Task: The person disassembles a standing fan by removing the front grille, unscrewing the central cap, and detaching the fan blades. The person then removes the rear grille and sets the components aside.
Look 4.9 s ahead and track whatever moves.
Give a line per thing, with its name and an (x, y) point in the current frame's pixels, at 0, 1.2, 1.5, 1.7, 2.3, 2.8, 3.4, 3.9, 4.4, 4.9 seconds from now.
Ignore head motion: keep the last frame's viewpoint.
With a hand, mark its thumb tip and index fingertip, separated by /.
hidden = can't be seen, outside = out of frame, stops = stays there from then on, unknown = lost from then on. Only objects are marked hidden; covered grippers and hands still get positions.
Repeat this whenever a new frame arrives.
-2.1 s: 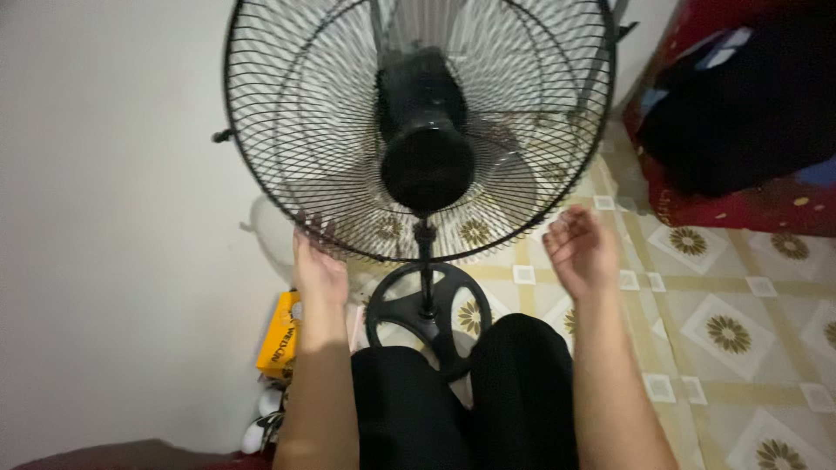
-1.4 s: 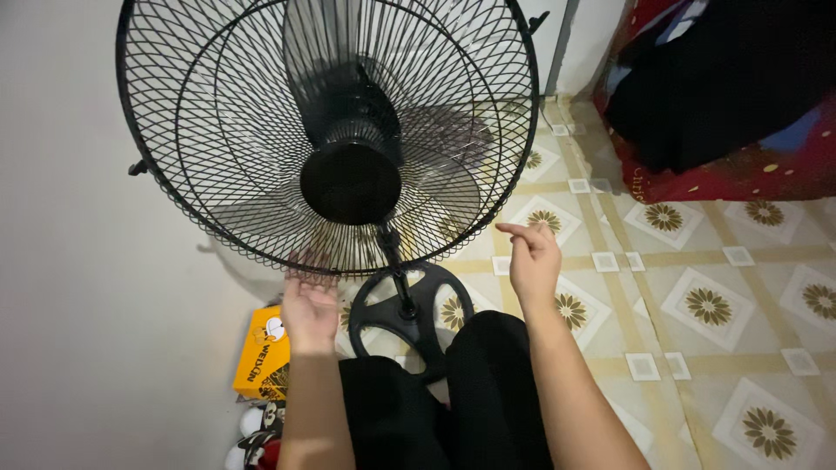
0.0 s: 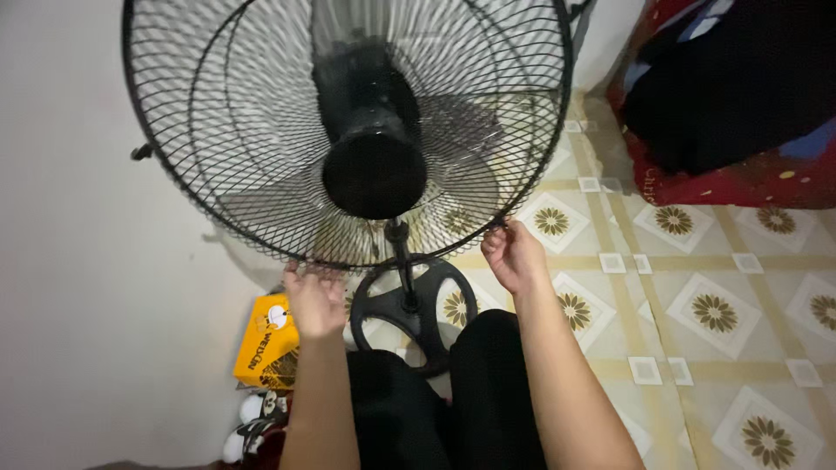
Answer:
black wire front fan grille: (374, 175) (430, 161) (438, 169) (424, 174) (396, 181) (385, 172) (392, 182) (447, 338) (441, 400) (435, 419)
black standing fan with rear grille: (375, 133) (398, 132) (409, 143) (401, 139) (399, 145) (380, 151) stops
left hand: (319, 272)/(300, 253) (323, 276)/(307, 266) (328, 274)/(314, 263) (330, 283)/(308, 270) (284, 268)/(289, 254) (249, 248)/(243, 240) (256, 259)/(250, 244) (223, 326)/(261, 282) (243, 349)/(277, 307) (257, 362)/(279, 319)
right hand: (507, 218)/(505, 226) (361, 271)/(349, 271) (354, 281)/(341, 280) (357, 283)/(340, 281) (569, 214)/(552, 206) (551, 189)/(542, 170) (577, 186)/(558, 165) (606, 234)/(554, 214) (596, 273)/(546, 245) (613, 292)/(533, 288)

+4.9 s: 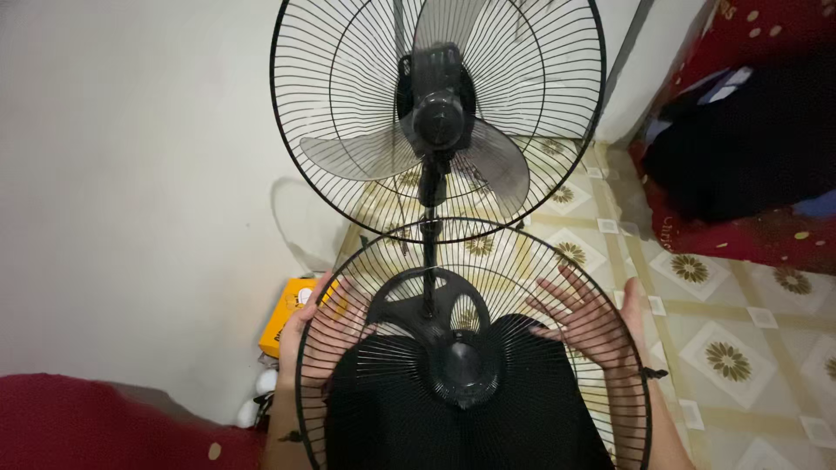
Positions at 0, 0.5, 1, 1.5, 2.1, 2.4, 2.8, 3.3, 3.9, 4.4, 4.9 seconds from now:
black wire front fan grille: (465, 369) (463, 381) (474, 370) (469, 374) (469, 355) (457, 346) (456, 349) (445, 360) (446, 374) stops
left hand: (316, 301)/(336, 273) (290, 294)/(313, 278) (498, 430)/(523, 421) (520, 344)/(536, 320) (473, 284)/(473, 261) (444, 283)/(421, 250) (447, 308)/(433, 277) (444, 317)/(437, 287) (450, 326)/(442, 297) (382, 203)/(359, 195) (357, 179)/(361, 178)
right hand: (629, 277)/(561, 267) (599, 311)/(558, 287) (615, 313)/(584, 306) (611, 314)/(589, 313) (589, 286)/(572, 274) (579, 231)/(587, 208) (443, 162)/(470, 117) (429, 144)/(433, 112) (424, 132)/(433, 104) (421, 140)/(438, 110) (419, 132)/(443, 115)

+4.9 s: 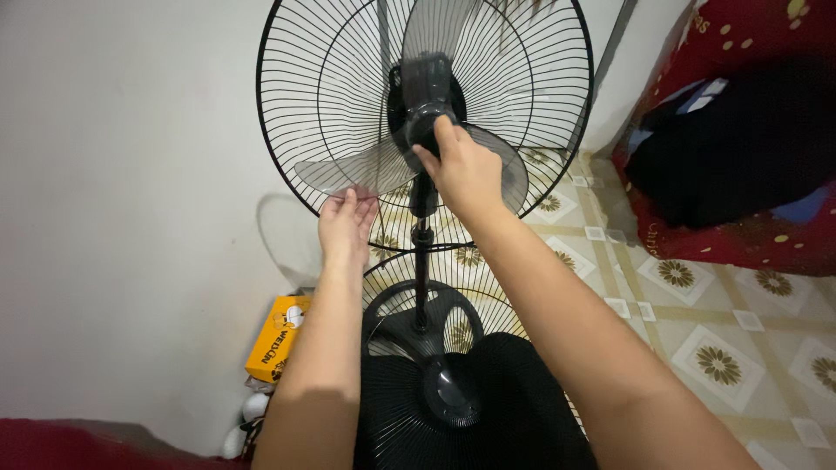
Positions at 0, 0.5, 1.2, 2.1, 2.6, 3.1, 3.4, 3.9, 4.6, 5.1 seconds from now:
left hand: (350, 191)/(354, 190) (356, 203)/(360, 200) (360, 212)/(362, 203) (435, 321)/(437, 309) (434, 320)/(437, 308) (434, 323)/(438, 307) (435, 322)/(438, 308) (435, 322)/(437, 309) (439, 168)/(407, 158) (452, 159)/(455, 127)
right hand: (415, 147)/(440, 130) (426, 169)/(437, 124) (426, 138)/(454, 148) (431, 165)/(450, 125) (431, 166)/(455, 161) (443, 164)/(452, 152) (433, 165)/(437, 128) (433, 166)/(442, 124) (439, 306)/(441, 297) (439, 308)/(441, 301)

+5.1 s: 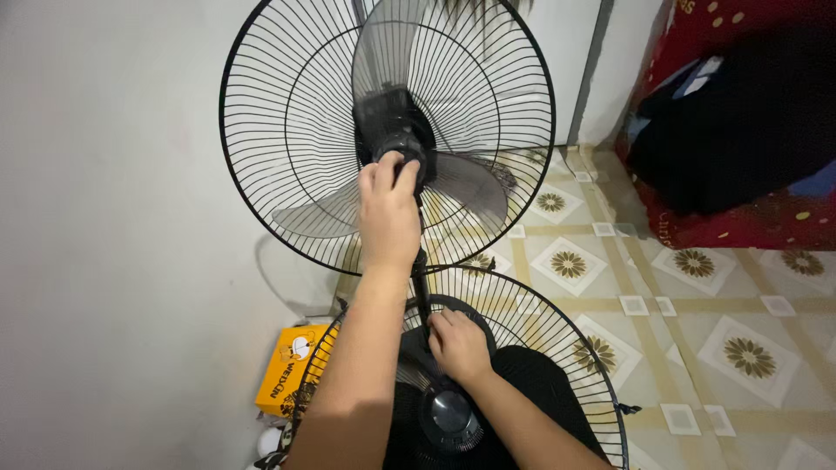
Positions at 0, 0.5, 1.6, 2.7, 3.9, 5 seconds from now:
left hand: (415, 186)/(410, 156) (419, 186)/(414, 156) (415, 180)/(411, 156) (414, 177)/(393, 151) (407, 169)/(389, 144) (404, 175)/(414, 157)
right hand: (433, 331)/(433, 324) (435, 333)/(434, 323) (436, 332)/(436, 324) (419, 243)/(415, 237) (431, 238)/(431, 244) (436, 238)/(433, 240)

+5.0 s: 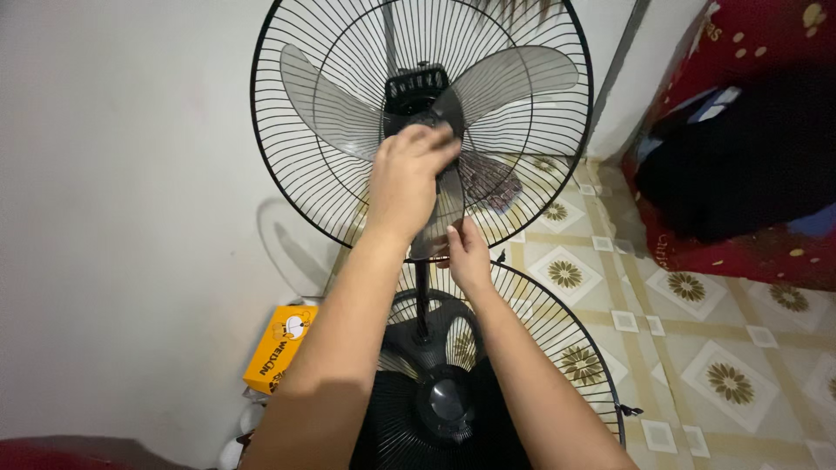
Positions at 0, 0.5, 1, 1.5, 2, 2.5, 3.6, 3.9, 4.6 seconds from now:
left hand: (437, 158)/(449, 142) (442, 169)/(450, 157) (440, 169)/(436, 138) (436, 165)/(423, 144) (434, 156)/(433, 133) (447, 173)/(457, 146) (444, 171)/(437, 136) (452, 175)/(428, 130) (459, 165)/(429, 134)

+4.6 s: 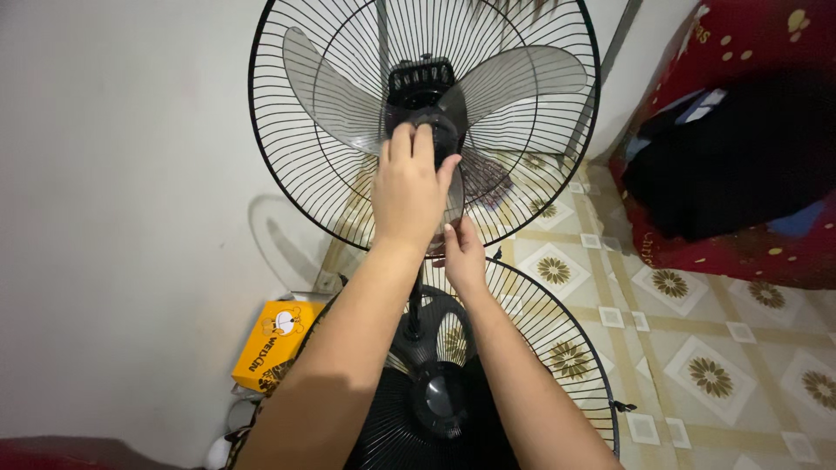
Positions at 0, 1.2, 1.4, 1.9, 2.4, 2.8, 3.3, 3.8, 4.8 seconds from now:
round black blade cap: (431, 140) (429, 142) (428, 141) (433, 141) (429, 143) (430, 142) (430, 143) (431, 146) (442, 335)
left hand: (456, 162)/(428, 129) (444, 165)/(444, 143) (446, 159)/(420, 138) (451, 166)/(425, 128) (449, 168)/(455, 144) (446, 163)/(436, 136) (450, 168)/(438, 136) (461, 178)/(465, 166) (395, 282)/(394, 271)
right hand: (447, 227)/(445, 230) (446, 227)/(445, 232) (447, 227)/(445, 232) (447, 227)/(446, 232) (447, 226)/(446, 232) (448, 226)/(447, 231) (449, 226)/(448, 231) (449, 225)/(446, 230) (462, 239)/(449, 242)

